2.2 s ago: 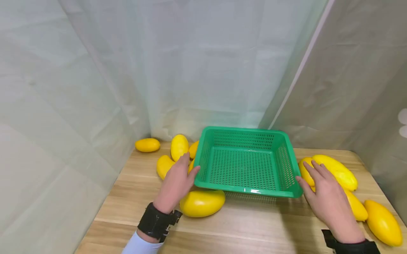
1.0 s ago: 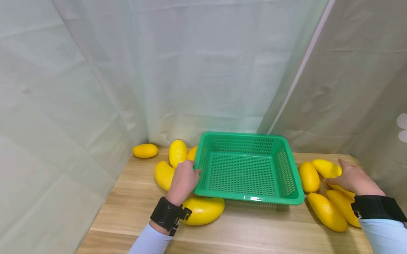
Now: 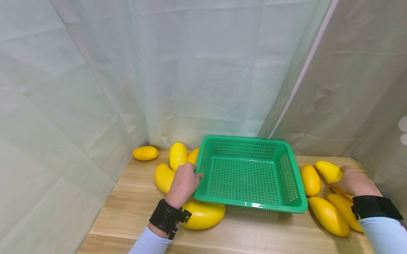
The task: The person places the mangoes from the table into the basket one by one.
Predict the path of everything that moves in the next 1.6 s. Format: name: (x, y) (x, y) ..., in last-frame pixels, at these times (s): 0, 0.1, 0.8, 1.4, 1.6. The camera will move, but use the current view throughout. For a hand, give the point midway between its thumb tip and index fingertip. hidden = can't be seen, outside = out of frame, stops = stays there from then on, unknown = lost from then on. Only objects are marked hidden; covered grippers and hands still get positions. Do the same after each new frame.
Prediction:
long curved yellow mango: (335, 175) (335, 175) (333, 163) (307, 143) (292, 140)
right hand: (331, 178) (331, 179) (330, 169) (304, 143) (289, 141)

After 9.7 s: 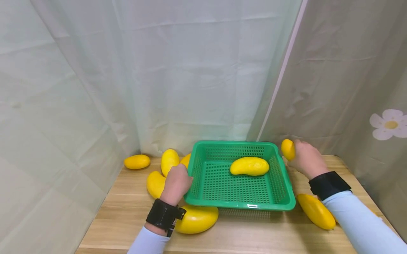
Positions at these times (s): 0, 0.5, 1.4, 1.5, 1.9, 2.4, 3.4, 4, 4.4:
small orange-yellow mango: (291, 152) (273, 147) (254, 168) (254, 171) (253, 177) (251, 179) stops
right hand: (284, 154) (268, 148) (251, 171) (251, 174) (250, 180) (249, 181) (246, 178) stops

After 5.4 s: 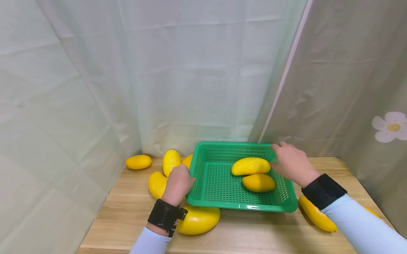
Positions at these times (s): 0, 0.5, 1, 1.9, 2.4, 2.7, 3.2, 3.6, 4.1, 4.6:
orange-yellow mango: (317, 214) (317, 214) (317, 214) (314, 214) (313, 213) (312, 213) (307, 207) (301, 185) (298, 166) (282, 158)
right hand: (265, 157) (295, 164) (301, 188) (299, 202) (299, 206) (298, 208) (296, 202) (292, 182) (289, 163) (272, 156)

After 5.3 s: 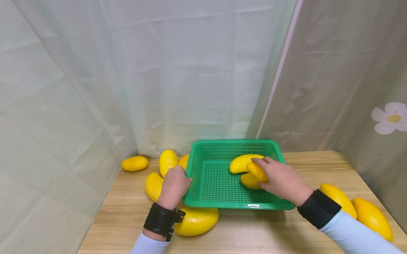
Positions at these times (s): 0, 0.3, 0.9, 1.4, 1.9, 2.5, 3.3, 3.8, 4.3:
orange-yellow mango: (259, 174) (257, 180) (256, 187) (257, 189) (257, 190) (257, 191) (258, 195) (258, 196) (261, 196)
right hand: (249, 173) (246, 180) (247, 189) (247, 192) (249, 190) (251, 191) (254, 194) (254, 193) (269, 170)

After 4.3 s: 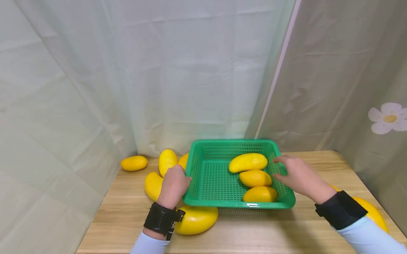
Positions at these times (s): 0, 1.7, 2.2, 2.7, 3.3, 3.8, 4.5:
tapered yellow mango: (336, 189) hidden hidden (324, 197) (310, 177) (294, 156) (262, 151)

